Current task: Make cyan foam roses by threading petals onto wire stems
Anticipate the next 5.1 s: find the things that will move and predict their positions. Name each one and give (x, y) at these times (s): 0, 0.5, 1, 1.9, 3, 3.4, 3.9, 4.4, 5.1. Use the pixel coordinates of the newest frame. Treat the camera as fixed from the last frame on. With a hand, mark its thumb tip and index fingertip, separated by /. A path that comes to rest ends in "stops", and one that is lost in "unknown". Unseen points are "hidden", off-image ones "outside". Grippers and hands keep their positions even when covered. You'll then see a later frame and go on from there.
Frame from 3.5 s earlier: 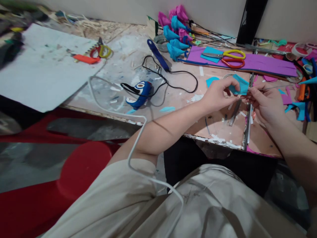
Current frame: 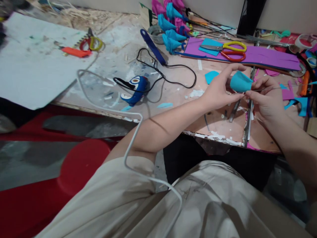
left hand: (244, 95)/(243, 70) (242, 94)/(243, 71) (240, 92)/(242, 72) (242, 92)/(242, 73) (241, 91)/(242, 74) (240, 92)/(241, 74) (241, 92)/(241, 73) (242, 90)/(242, 75) (242, 92)/(239, 77)
right hand: (241, 94)/(256, 89) (239, 93)/(256, 88) (239, 92)/(256, 88) (240, 90)/(255, 87) (241, 89)/(254, 88) (241, 93)/(254, 85) (244, 90)/(256, 85) (244, 87)/(257, 85) (242, 89)/(256, 84)

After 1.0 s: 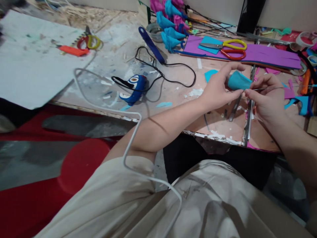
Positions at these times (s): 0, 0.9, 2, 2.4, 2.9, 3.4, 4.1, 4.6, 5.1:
wire stem with cyan foam bud: (278, 88) (278, 87) (278, 86) (278, 85) (278, 84) (278, 83) (278, 83) (278, 82) (279, 80)
left hand: (240, 91)/(242, 70) (243, 91)/(243, 71) (241, 90)/(242, 72) (241, 91)/(241, 72) (241, 91)/(242, 72) (242, 89)/(242, 73) (242, 91)/(240, 76) (243, 90)/(240, 76) (242, 87)/(240, 73)
right hand: (240, 91)/(257, 86) (241, 89)/(256, 86) (242, 88)/(255, 87) (241, 92)/(255, 84) (245, 89)/(257, 84) (245, 86)/(257, 83) (243, 88)/(257, 83) (244, 85)/(257, 84) (245, 83)/(258, 84)

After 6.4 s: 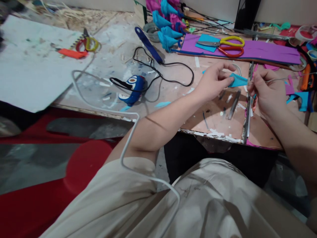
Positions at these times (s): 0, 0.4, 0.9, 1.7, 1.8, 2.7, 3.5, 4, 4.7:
cyan foam petal: (238, 81) (236, 82) (238, 83) (237, 85) (237, 85) (240, 92) (240, 96) (239, 99) (238, 101)
wire stem with cyan foam bud: (278, 79) (287, 73) (289, 73) (291, 71) (292, 67) (277, 73) (275, 75) stops
left hand: (233, 80)/(233, 72) (230, 81)/(232, 72) (231, 85)/(234, 78) (225, 84)/(232, 83) unknown
right hand: (253, 72)/(253, 83) (305, 40)/(280, 73) (305, 43)/(282, 76) (264, 70)/(267, 68) (263, 69)/(265, 70) (241, 81)/(250, 82) (238, 86)/(248, 85) (238, 88)/(247, 87) (233, 92)/(244, 90)

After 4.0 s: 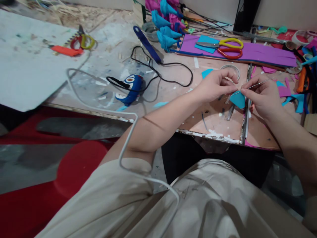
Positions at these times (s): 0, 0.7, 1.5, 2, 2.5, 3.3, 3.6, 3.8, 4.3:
left hand: (239, 89)/(234, 83) (237, 98)/(234, 88) (234, 98)/(233, 89) (232, 97)/(231, 90) (234, 99)/(231, 91) (232, 99)/(231, 92) (230, 97)/(232, 91) (230, 97)/(232, 91) (232, 97)/(231, 89)

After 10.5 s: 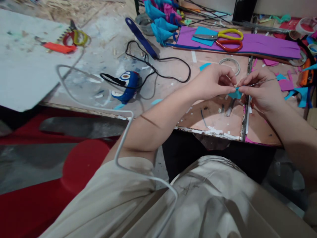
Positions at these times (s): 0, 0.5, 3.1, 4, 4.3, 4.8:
cyan foam petal: (235, 94) (235, 93) (230, 84) (236, 85) (227, 85) (221, 86)
wire stem with cyan foam bud: (272, 79) (273, 79) (273, 59) (270, 56) stops
left hand: (239, 95)/(233, 87) (238, 95)/(232, 86) (230, 86)/(232, 79) (232, 90)/(239, 87) (224, 83)/(230, 87) (218, 75)/(223, 75)
right hand: (234, 90)/(246, 84) (234, 88)/(244, 83) (271, 73)/(273, 65) (240, 91)/(240, 84) (236, 92)/(237, 89) (239, 87)/(235, 85)

